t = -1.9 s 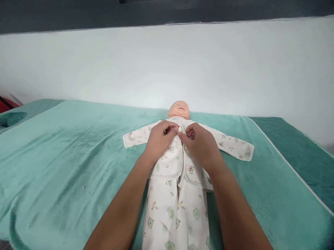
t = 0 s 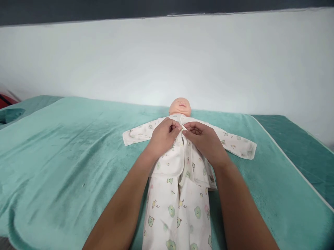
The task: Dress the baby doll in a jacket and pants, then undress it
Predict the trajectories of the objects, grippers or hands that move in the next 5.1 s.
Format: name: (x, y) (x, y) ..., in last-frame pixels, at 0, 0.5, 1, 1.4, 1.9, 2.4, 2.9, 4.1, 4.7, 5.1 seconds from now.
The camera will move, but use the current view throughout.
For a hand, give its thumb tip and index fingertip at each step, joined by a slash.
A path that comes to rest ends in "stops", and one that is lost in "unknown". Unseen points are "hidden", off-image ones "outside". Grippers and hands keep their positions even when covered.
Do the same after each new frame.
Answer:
left hand: (180, 126)/(180, 130) (181, 122)/(181, 129) (180, 125)/(180, 124) (180, 127)/(179, 124) (180, 130)/(180, 131) (185, 145)/(183, 146) (185, 141)/(181, 144) (187, 145)/(182, 141) (185, 142)/(179, 136) (185, 145)/(179, 139)
right hand: (183, 131)/(183, 129) (181, 130)/(182, 126) (182, 132)/(179, 126) (186, 127)/(182, 126) (183, 131)/(192, 140) (189, 150)/(198, 157) (186, 136)/(191, 147) (185, 134)/(188, 143) (183, 134)/(186, 142) (184, 147)/(186, 146)

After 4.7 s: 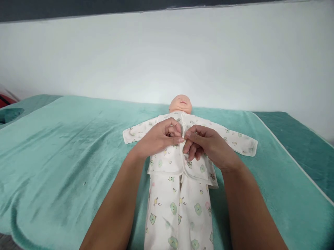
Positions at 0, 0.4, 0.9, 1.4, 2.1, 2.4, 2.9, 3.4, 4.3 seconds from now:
left hand: (186, 139)/(180, 134) (186, 143)/(180, 137) (184, 143)/(179, 138) (179, 145)/(177, 140) (177, 145)/(176, 140) (177, 149)/(180, 145) (184, 139)/(179, 147) (180, 124)/(188, 118) (163, 121)/(166, 116)
right hand: (185, 131)/(188, 139) (185, 144)/(187, 144) (184, 145)/(185, 144) (186, 148)/(185, 144) (184, 145)/(186, 143) (185, 142)/(184, 140) (186, 145)/(186, 140) (194, 123)/(191, 117) (197, 122)/(194, 117)

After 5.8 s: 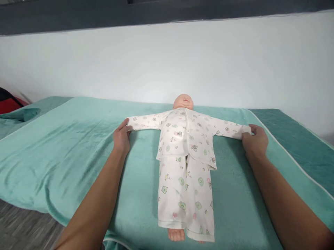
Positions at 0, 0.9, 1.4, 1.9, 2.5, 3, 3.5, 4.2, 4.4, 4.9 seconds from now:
white baby jacket with green animal print: (186, 132) (186, 132) (186, 137) (186, 137) (186, 137) (186, 137) (187, 134) (187, 126) stops
white baby pants with green animal print: (186, 194) (186, 194) (184, 187) (187, 195) (186, 196) (188, 198) (187, 184) stops
left hand: (132, 127)/(129, 118) (137, 131)/(139, 128) (163, 210)/(164, 194) (171, 238)/(177, 230) (173, 232)/(171, 221) (163, 240)/(166, 242) (166, 136)/(166, 131) (169, 127)/(165, 121) (165, 138)/(164, 128) (160, 146)/(160, 145)
right hand: (245, 133)/(248, 124) (230, 136)/(231, 130) (207, 242)/(208, 223) outside (224, 213)/(220, 214) (216, 143)/(217, 142) (203, 132)/(200, 135) (203, 131)/(198, 128) (204, 140)/(201, 132) (214, 152)/(213, 142)

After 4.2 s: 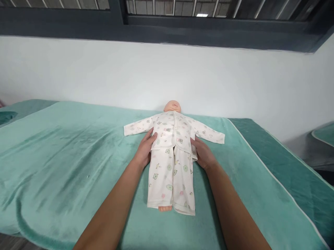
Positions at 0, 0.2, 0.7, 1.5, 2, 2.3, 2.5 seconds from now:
left hand: (158, 132)/(155, 127) (154, 143)/(153, 133) (149, 151)/(149, 149) (162, 205)/(165, 197) (156, 206)/(160, 201) (159, 208)/(163, 203) (159, 209)/(162, 202)
right hand: (188, 137)/(184, 133) (189, 145)/(187, 137) (196, 154)/(195, 145) (173, 202)/(172, 208) (173, 213)/(168, 210) (189, 215)/(185, 217) (187, 219)/(184, 219)

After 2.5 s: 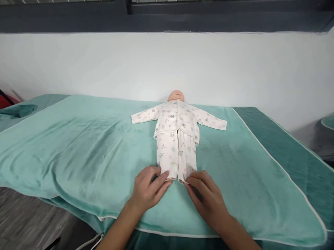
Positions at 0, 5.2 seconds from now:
right hand: (190, 185)/(187, 183) (243, 143)/(243, 140)

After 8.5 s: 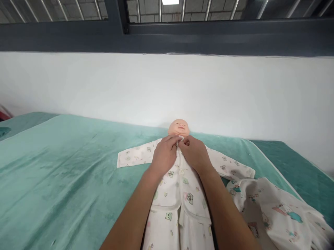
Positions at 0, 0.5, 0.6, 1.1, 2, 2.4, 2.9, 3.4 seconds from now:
left hand: (173, 143)/(184, 138) (177, 145)/(185, 142) (178, 147)/(185, 146) (177, 153)/(184, 151) (177, 158)/(186, 155) (180, 175)/(184, 174) (182, 176)/(182, 175) (181, 176)/(177, 181)
right hand: (181, 141)/(184, 147) (185, 141)/(186, 140) (185, 146)/(184, 139) (188, 155)/(188, 150) (187, 157)/(189, 153) (184, 171)/(183, 170) (184, 170)/(186, 174) (186, 168)/(188, 172)

